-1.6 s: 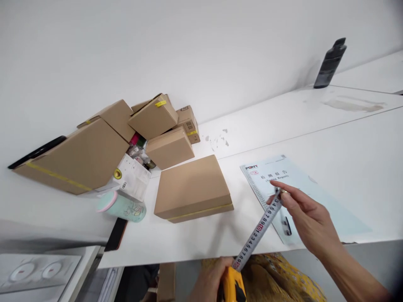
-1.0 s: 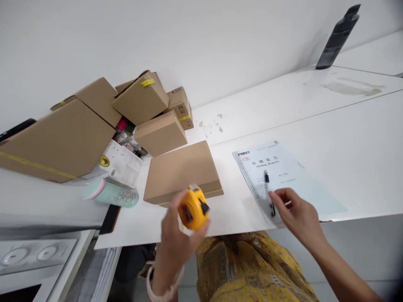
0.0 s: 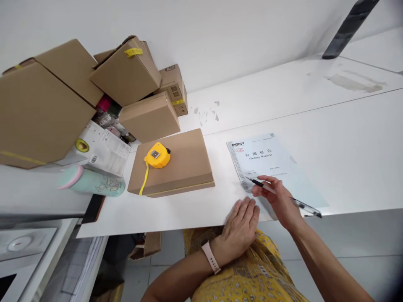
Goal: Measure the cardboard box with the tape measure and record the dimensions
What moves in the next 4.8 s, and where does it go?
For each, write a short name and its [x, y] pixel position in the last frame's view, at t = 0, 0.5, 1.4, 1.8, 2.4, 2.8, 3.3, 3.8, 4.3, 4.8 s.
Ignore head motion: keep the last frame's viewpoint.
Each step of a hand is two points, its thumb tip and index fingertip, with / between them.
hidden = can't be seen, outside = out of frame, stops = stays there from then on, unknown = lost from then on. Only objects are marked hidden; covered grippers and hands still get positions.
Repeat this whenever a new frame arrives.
black and clear pen: [284, 196] [271, 196] [268, 190] [267, 190] [269, 190] [270, 190] [271, 190] [271, 190] [272, 189] [275, 188]
left hand: [262, 231]/[259, 208] [257, 219]/[258, 208] stops
right hand: [271, 180]/[259, 181] [250, 185]/[253, 186] [248, 188]/[255, 194] [248, 189]/[255, 194] [249, 188]/[256, 194] stops

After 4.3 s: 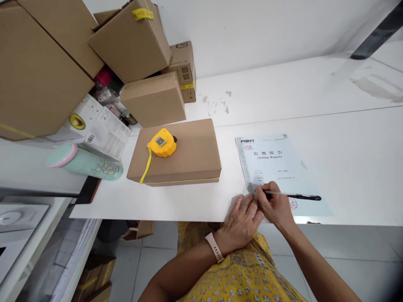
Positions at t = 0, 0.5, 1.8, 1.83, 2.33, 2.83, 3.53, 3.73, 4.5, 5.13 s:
yellow tape measure: [163, 143] [163, 143] [163, 143] [163, 143] [163, 143] [164, 143] [214, 195] [228, 210] [140, 158] [147, 160]
black and clear pen: [289, 195] [292, 194] [293, 193] [292, 193] [276, 189] [303, 220] stops
left hand: [258, 218]/[261, 210] [259, 218]/[261, 209] [259, 219]/[261, 209] [259, 219]/[261, 209] [255, 214]/[256, 201] [172, 147]/[157, 133] [229, 217]/[219, 176] [249, 252]/[230, 197] [129, 146]/[139, 157] [135, 149]/[146, 160]
right hand: [256, 186]/[262, 194] [257, 186]/[262, 194] [258, 187]/[263, 193] [258, 187]/[263, 193] [280, 181]/[269, 167] [268, 181]/[265, 167] [294, 181]/[284, 169] [264, 187]/[251, 209] [252, 134]/[260, 151] [247, 136]/[241, 146]

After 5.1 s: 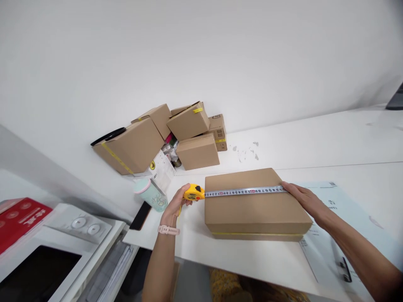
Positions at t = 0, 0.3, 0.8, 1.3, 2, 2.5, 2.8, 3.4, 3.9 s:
yellow tape measure: [194, 194] [194, 193] [264, 261] [275, 261] [282, 264] [203, 255] [195, 236] [229, 241] [236, 236]
flat cardboard box with yellow tape stripe: [254, 204] [254, 204] [254, 204] [254, 204] [254, 204] [254, 204] [251, 202] [255, 192] [248, 199]
left hand: [191, 183]/[195, 193] [192, 183]/[195, 193] [265, 277]/[268, 250] [267, 259]/[277, 251] [279, 264]/[284, 255] [206, 270]/[201, 227] [192, 236]/[192, 221] [229, 254]/[226, 215] [235, 224]/[250, 230]
right hand: [280, 181]/[277, 190] [279, 182]/[287, 196] [247, 161]/[256, 168] [240, 170]/[249, 173] [241, 170]/[251, 173] [298, 161]/[291, 169] [311, 205]/[293, 199] [278, 160]/[275, 168] [268, 162]/[259, 158]

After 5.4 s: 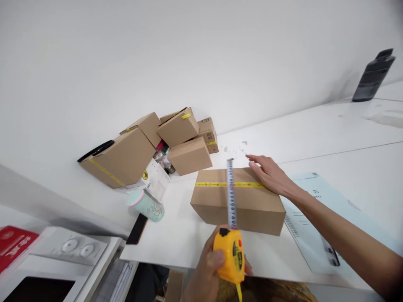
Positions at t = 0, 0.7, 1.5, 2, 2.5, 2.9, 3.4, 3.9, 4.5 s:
yellow tape measure: [229, 254] [179, 229] [196, 242] [196, 246] [255, 300] [252, 265] [208, 186] stops
flat cardboard box with yellow tape stripe: [238, 200] [233, 196] [224, 193] stops
black and clear pen: [329, 248] [329, 248] [329, 248] [329, 248] [329, 248] [329, 248] [324, 234] [353, 239] [333, 245]
left hand: [217, 252]/[233, 232] [172, 227]/[177, 215] [196, 241]/[189, 228] [200, 246]/[191, 232] outside/[258, 268] [258, 292]/[246, 239] [212, 191]/[205, 177] outside/[318, 264] [314, 281]/[314, 261]
right hand: [250, 162]/[245, 158] [268, 199]/[267, 170] [270, 219]/[270, 198] [272, 224]/[267, 212] unknown

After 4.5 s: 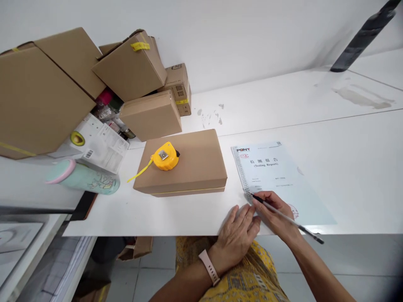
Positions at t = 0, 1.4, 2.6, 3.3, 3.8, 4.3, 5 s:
black and clear pen: [285, 217] [282, 209] [285, 209] stops
right hand: [253, 198]/[257, 198] [252, 200]/[257, 207] [254, 200]/[258, 206] stops

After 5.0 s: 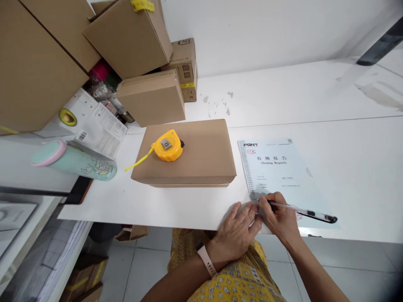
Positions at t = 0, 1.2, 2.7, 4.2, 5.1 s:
yellow tape measure: [168, 146] [168, 146] [168, 146] [183, 209] [132, 174]
black and clear pen: [297, 210] [296, 209] [278, 201] [323, 227] hidden
left hand: [253, 228]/[259, 216] [254, 228]/[258, 216] [261, 235]/[262, 216] [164, 231]/[179, 182] [113, 168]/[129, 176]
right hand: [260, 197]/[264, 204] [260, 196]/[266, 203] [277, 189]/[268, 177] [264, 188]/[239, 206] [235, 141]/[239, 152]

